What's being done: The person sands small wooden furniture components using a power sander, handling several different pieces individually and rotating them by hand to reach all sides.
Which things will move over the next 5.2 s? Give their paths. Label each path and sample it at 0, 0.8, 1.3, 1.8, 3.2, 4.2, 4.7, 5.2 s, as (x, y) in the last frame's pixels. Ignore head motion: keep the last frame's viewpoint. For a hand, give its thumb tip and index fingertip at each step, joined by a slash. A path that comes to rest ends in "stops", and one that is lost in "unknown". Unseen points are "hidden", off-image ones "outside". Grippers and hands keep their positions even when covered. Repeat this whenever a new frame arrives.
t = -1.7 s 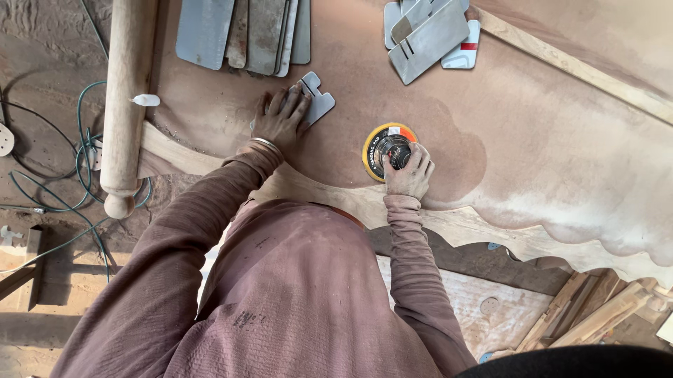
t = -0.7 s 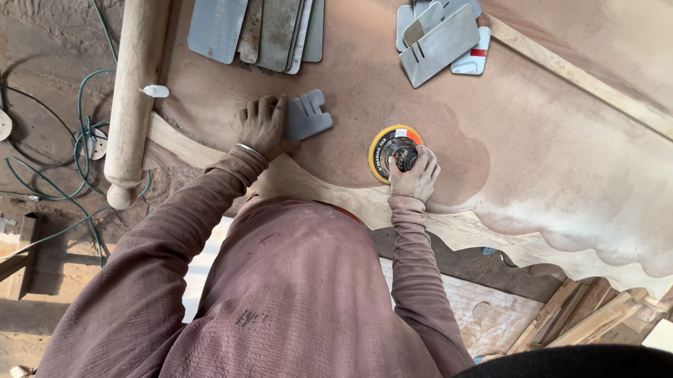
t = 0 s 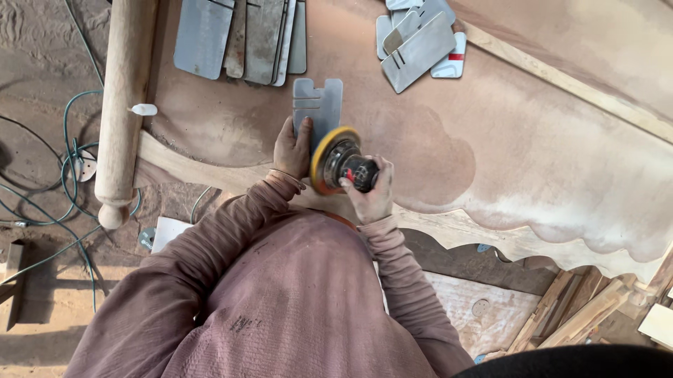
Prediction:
orbital sander with yellow pad: (345, 165) (370, 162) (356, 182) (354, 181) (354, 173) (352, 184) (358, 180) (367, 180)
light grey slotted plate with orange stripe on back: (317, 118) (323, 151) (290, 123) (290, 129) (315, 193) (301, 190) (315, 196) (294, 168)
left hand: (308, 122)/(310, 124) (318, 142)/(317, 144) (280, 114)/(289, 117) (290, 127)/(290, 120) (319, 186)/(310, 179) (297, 165)/(293, 171) (312, 178)/(300, 183) (294, 148)/(291, 151)
right hand: (347, 182)/(377, 158) (370, 168)/(386, 143) (358, 190)/(381, 163) (349, 192)/(366, 169) (348, 188)/(345, 179) (353, 194)/(379, 167) (362, 187)/(377, 161) (364, 193)/(388, 171)

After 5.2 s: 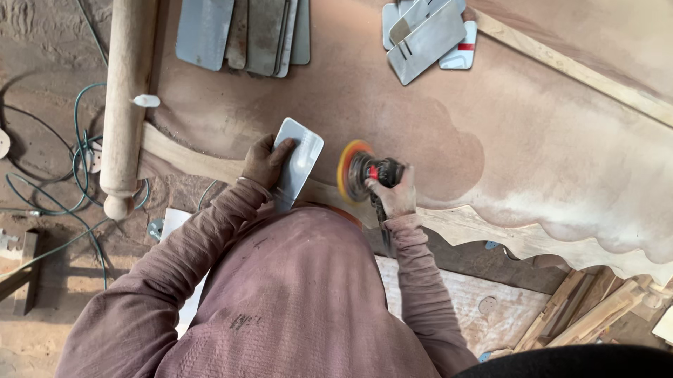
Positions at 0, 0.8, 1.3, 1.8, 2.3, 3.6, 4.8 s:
orbital sander with yellow pad: (368, 172) (333, 159) (360, 172) (356, 167) (352, 161) stops
light grey slotted plate with orange stripe on back: (293, 163) (296, 132) (278, 133) (310, 152) (331, 176) (352, 188) (344, 200)
left hand: (292, 142)/(290, 145) (275, 116)/(282, 122) (264, 99)/(279, 102) (303, 131)/(336, 124) (314, 162)/(332, 165) (307, 202)/(313, 199) (310, 200)/(313, 203)
right hand: (366, 186)/(390, 162) (335, 178)/(370, 149) (356, 189)/(385, 161) (353, 187)/(378, 154) (366, 157)/(364, 143) (397, 189)/(396, 180) (385, 195)/(386, 174)

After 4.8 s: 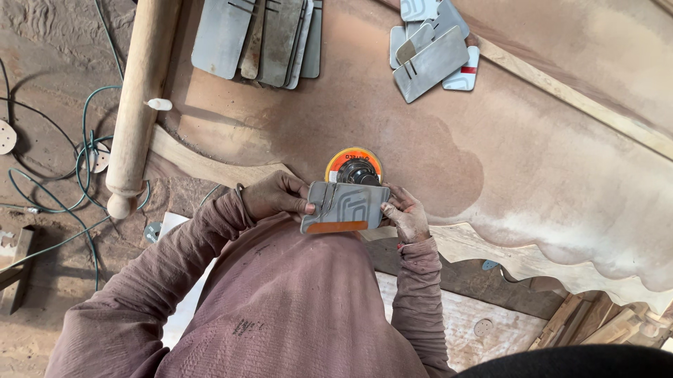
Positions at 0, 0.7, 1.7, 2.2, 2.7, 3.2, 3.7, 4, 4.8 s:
orbital sander with yellow pad: (354, 171) (354, 171) (348, 152) (389, 140) (386, 156) (375, 172) (362, 168) (387, 176) (371, 182)
light grey slotted plate with orange stripe on back: (344, 208) (344, 201) (320, 149) (327, 164) (307, 180) (295, 192) (307, 184) (305, 197) (310, 189)
left hand: (311, 206)/(314, 210) (314, 190)/(323, 166) (331, 183)/(322, 104) (322, 186)/(337, 137) (316, 197)/(321, 146) (312, 213)/(320, 166) (306, 208)/(324, 171) (304, 214)/(327, 190) (315, 193)/(311, 196)
right hand: (383, 205)/(384, 184) (378, 207)/(375, 189) (344, 162)/(365, 132) (382, 158)/(412, 139) (377, 178)/(426, 160) (380, 186)/(403, 146) (359, 187)/(396, 161) (382, 189)/(409, 165) (377, 198)/(396, 164)

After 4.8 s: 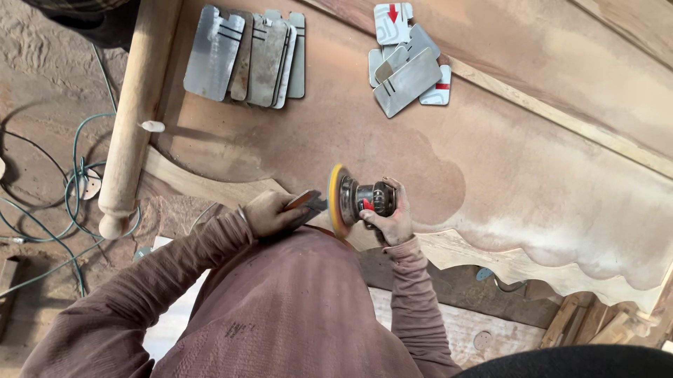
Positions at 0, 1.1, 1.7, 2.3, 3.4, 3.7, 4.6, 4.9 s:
orbital sander with yellow pad: (359, 200) (362, 180) (344, 174) (349, 201) (352, 196) (361, 184) (343, 190) (350, 191)
light grey slotted plate with orange stripe on back: (300, 208) (305, 212) (307, 208) (311, 219) (312, 197) (338, 196) (314, 195) (307, 201)
left hand: (305, 211)/(302, 215) (315, 220)/(303, 213) (319, 221)/(306, 210) (318, 229)/(299, 221) (303, 174)/(312, 161) (321, 181)/(324, 157) (314, 158)/(312, 140) (316, 187)/(318, 175)
right hand: (365, 214)/(382, 181) (356, 200)/(395, 172) (351, 188)/(373, 153) (356, 215)/(368, 177) (346, 212)/(365, 186) (349, 191)/(343, 179) (338, 198)/(344, 179) (347, 204)/(360, 174)

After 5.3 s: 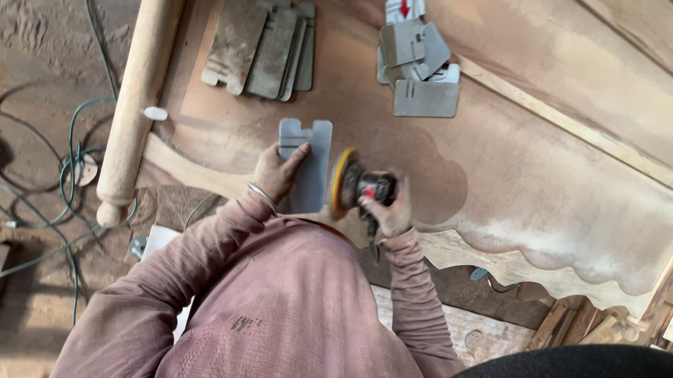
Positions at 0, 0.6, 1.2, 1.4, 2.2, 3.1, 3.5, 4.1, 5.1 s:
orbital sander with yellow pad: (361, 187) (345, 185) (348, 192) (352, 190) (356, 195) stops
light grey slotted plate with orange stripe on back: (304, 166) (304, 160) (286, 148) (297, 159) (327, 173) (307, 172) (350, 141) (365, 158) (346, 153)
left hand: (307, 148)/(303, 149) (299, 140)/(302, 149) (260, 120)/(284, 126) (279, 129)/(300, 135) (297, 148)/(345, 154) (263, 122)/(300, 129) (326, 168)/(331, 154) (317, 139)/(322, 133) (309, 168)/(309, 171)
right hand: (363, 199)/(385, 171) (347, 203)/(368, 172) (341, 212)/(360, 183) (343, 205)/(355, 184) (345, 191)/(339, 186) (331, 199)/(328, 186) (351, 180)/(347, 176) (382, 171)/(385, 163) (367, 177)/(361, 177)

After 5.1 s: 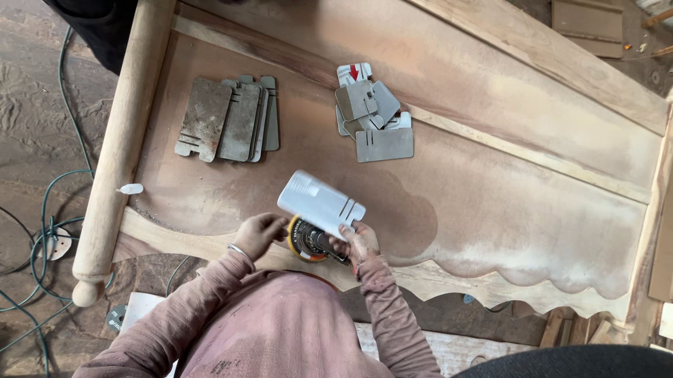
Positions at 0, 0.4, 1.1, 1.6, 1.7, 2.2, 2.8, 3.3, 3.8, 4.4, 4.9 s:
orbital sander with yellow pad: (312, 239) (299, 237) (312, 231) (345, 236) (349, 222) (293, 177) (294, 177) (286, 206) (305, 200) (287, 182) (256, 164)
light grey slotted plate with orange stripe on back: (321, 204) (388, 126) stops
dirty brown-grey slotted plate: (204, 119) (204, 119) (263, 148) (310, 202) (312, 202) (296, 203) (293, 200) (299, 202) (302, 204) (297, 202) (289, 205)
left hand: (285, 220)/(286, 223) (254, 170)/(237, 153) (269, 174)/(249, 133) (300, 233)/(299, 204) (290, 246)/(289, 215) (288, 257)/(286, 219) (289, 259)/(286, 220) (290, 259)/(287, 220) (290, 259)/(288, 222) (292, 259)/(290, 223) (293, 263)/(293, 226)
right hand: (342, 225)/(337, 225) (325, 236)/(332, 218) (318, 252)/(331, 225) (347, 270)/(375, 251) (352, 260)/(381, 240) (321, 215)/(338, 189) (342, 214)/(360, 190) (328, 252)/(343, 223) (343, 243)/(359, 214) (340, 226)/(351, 196) (323, 208)/(334, 178)

